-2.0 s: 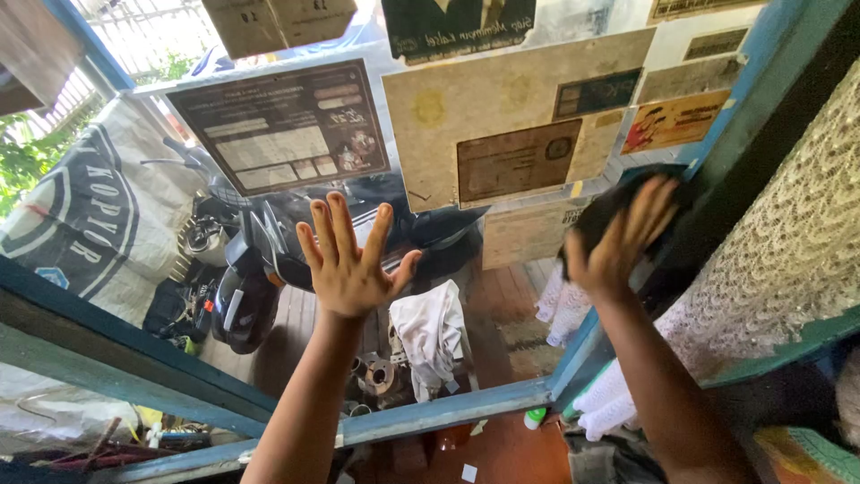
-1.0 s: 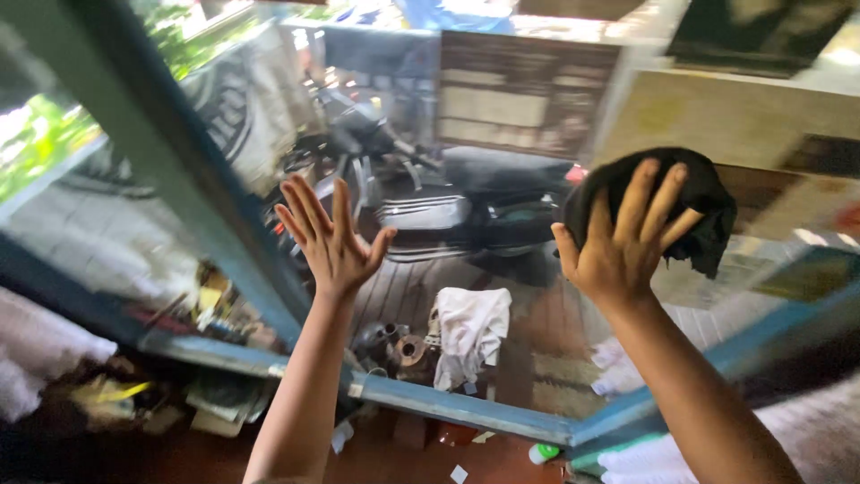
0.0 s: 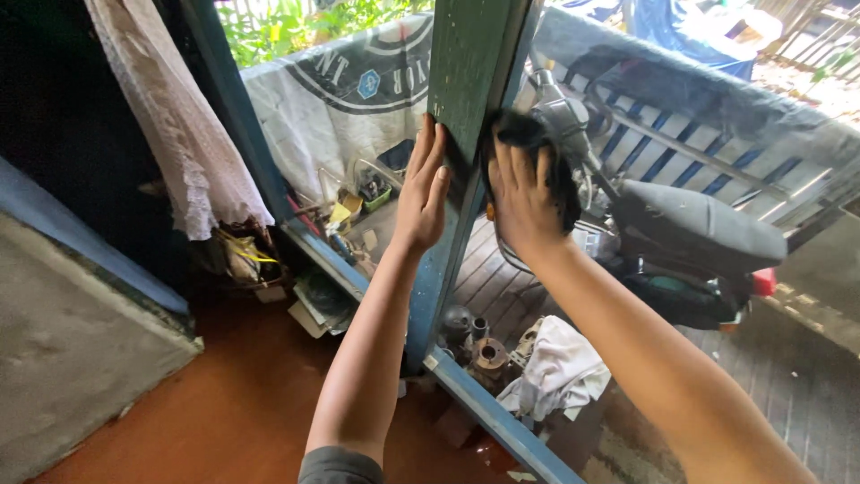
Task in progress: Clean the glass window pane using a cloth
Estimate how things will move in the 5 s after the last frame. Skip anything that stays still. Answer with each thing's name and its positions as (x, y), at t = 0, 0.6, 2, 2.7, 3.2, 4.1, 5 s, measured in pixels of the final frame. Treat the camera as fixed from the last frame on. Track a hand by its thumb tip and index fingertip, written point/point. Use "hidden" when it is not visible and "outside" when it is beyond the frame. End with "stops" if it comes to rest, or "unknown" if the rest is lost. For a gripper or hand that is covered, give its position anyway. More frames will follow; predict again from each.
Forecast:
black cloth: (532, 168) (558, 140) (703, 267) outside outside outside outside
left hand: (445, 168)/(438, 123) (445, 167)/(436, 125) (596, 204)/(583, 153) outside outside (815, 447)/outside (520, 283)/(543, 255)
right hand: (497, 190)/(496, 150) (525, 177)/(524, 129) (663, 279)/(669, 236) outside outside (779, 483)/outside outside

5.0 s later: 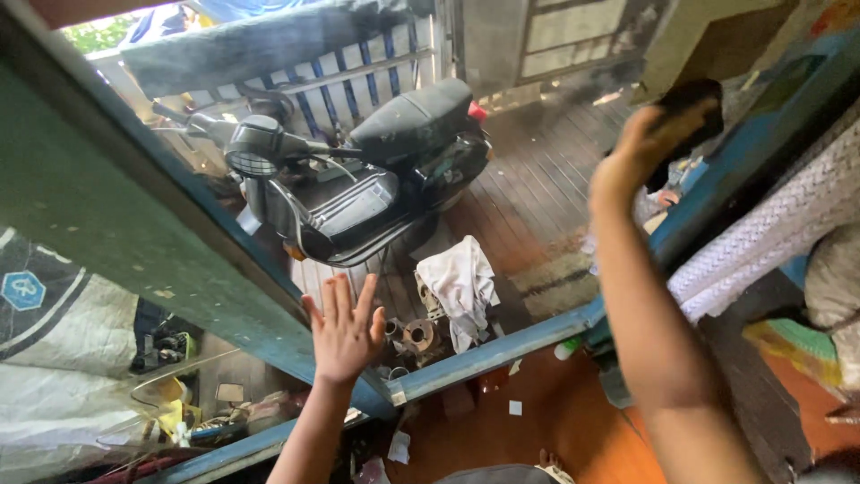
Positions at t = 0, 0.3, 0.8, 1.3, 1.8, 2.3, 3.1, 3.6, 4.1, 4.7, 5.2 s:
black cloth: (676, 124) (472, 193) (576, 174) (490, 219) (571, 169) (395, 353) outside outside outside outside outside
left hand: (379, 311)/(367, 276) (373, 314)/(367, 279) (376, 315)/(367, 271) (371, 318)/(357, 270) (408, 311)/(359, 271) (374, 339)/(355, 318) outside outside outside outside outside
right hand: (655, 109)/(706, 108) (405, 241)/(425, 205) (535, 184)/(570, 153) (463, 243)/(448, 229) (530, 192)/(530, 190) (396, 335)/(375, 323) outside outside outside outside outside

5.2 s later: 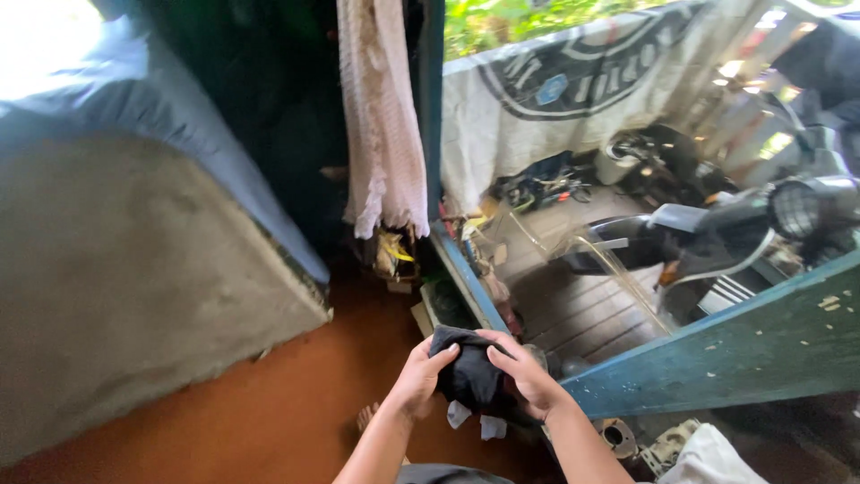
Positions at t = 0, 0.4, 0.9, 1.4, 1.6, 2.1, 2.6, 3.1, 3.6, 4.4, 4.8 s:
black cloth: (468, 367) (419, 291) (414, 263) (427, 136) (459, 42) outside outside outside outside (554, 151) (497, 38)
left hand: (457, 346)/(463, 340) (399, 269)/(394, 256) (417, 256)/(424, 251) (420, 124)/(427, 123) (452, 42)/(448, 30) outside outside outside (492, 7)/outside (558, 168)/(587, 158) (506, 57)/(508, 15)
right hand: (488, 351)/(477, 340) (427, 294)/(426, 288) (435, 264)/(424, 265) (505, 149)/(516, 131) (527, 103)/(541, 79) (547, 116)/(562, 70) (533, 113)/(555, 77) (527, 106)/(544, 62) (555, 141)/(577, 108) (614, 208)/(664, 190) (656, 298)/(717, 291)

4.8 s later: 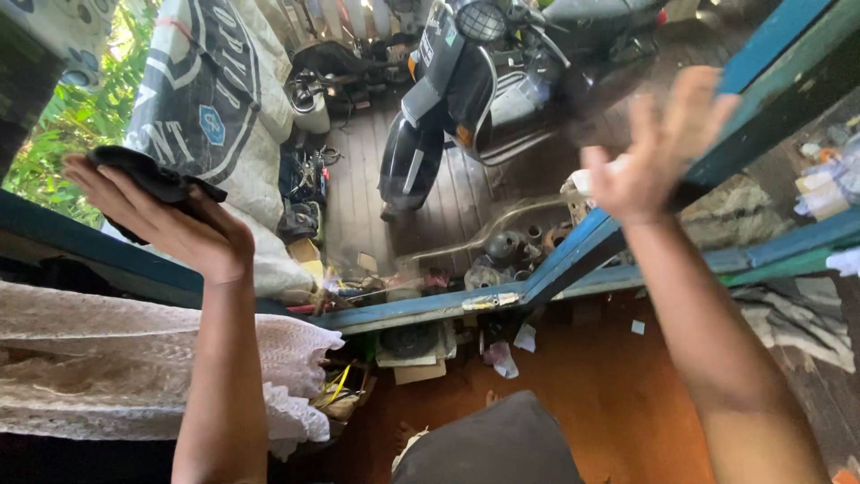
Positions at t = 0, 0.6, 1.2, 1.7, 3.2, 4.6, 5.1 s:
black cloth: (155, 186) (500, 148) (523, 129) (350, 161) (175, 205) (140, 226) (275, 208)
left hand: (193, 184)/(124, 154) (527, 160)/(562, 123) (557, 139)/(566, 93) (387, 190)/(370, 138) (195, 209)/(127, 197) (180, 219)/(105, 216) (301, 197)/(304, 165)
right hand: (590, 150)/(641, 96) (612, 136)/(666, 87) (605, 135)/(653, 82) (598, 134)/(644, 84) (612, 141)/(665, 92) (478, 215)/(529, 171) (476, 220)/(527, 170)

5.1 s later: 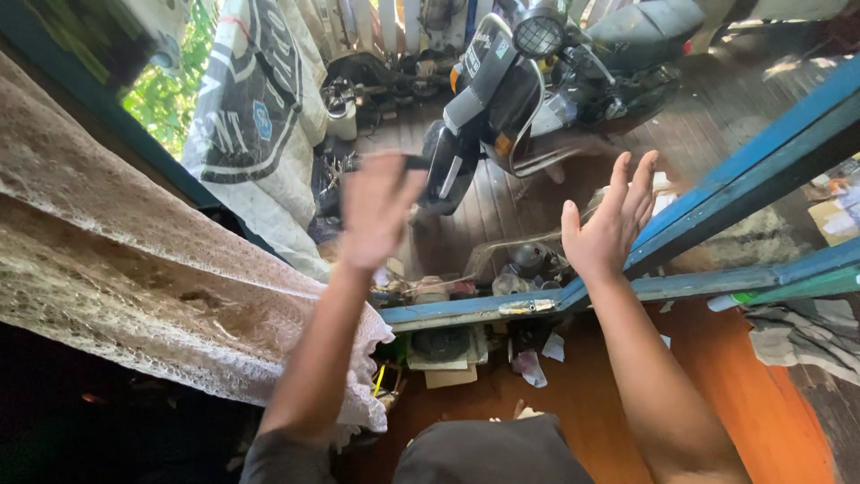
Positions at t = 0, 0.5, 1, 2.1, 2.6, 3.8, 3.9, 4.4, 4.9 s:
black cloth: (380, 186) (233, 172) (409, 172) (380, 199) (509, 184) (582, 188) (649, 178) (634, 149) (643, 353)
left hand: (405, 176)/(410, 146) (252, 162)/(205, 146) (442, 175)/(453, 137) (418, 201)/(444, 183) (530, 206)/(562, 175) (446, 165)/(436, 124) (445, 165)/(433, 122) (457, 170)/(444, 128) (625, 322)/(613, 303)
right hand: (567, 203)/(630, 153) (560, 201)/(631, 153) (562, 206)/(636, 156) (555, 219)/(617, 162) (564, 218)/(594, 185) (543, 197)/(583, 164) (626, 176)/(700, 159) (580, 153)/(632, 112) (667, 328)/(640, 320)

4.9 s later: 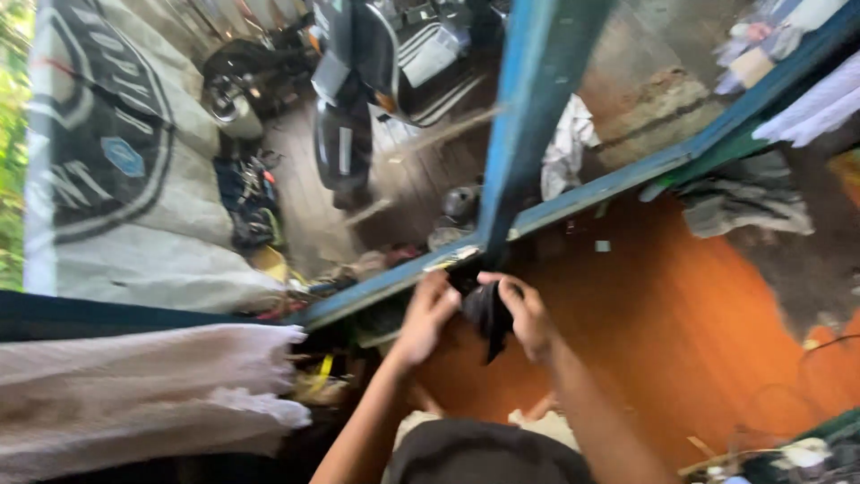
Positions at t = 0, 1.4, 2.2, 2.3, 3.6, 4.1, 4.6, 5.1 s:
black cloth: (489, 315) (712, 188) (673, 166) (667, 166) (635, 150) (633, 149) (634, 144) (646, 148)
left hand: (456, 294)/(453, 274) (707, 195)/(712, 211) (648, 140)/(644, 140) (642, 136)/(640, 135) (634, 144)/(628, 137) (634, 144)/(626, 141) (638, 147)/(636, 133) (635, 149)/(629, 142)
right hand: (503, 284)/(484, 281) (736, 191)/(724, 172) (677, 164)/(676, 158) (670, 168)/(669, 161) (635, 154)/(635, 151) (633, 150)/(632, 144) (641, 145)/(641, 139) (644, 146)/(646, 140)

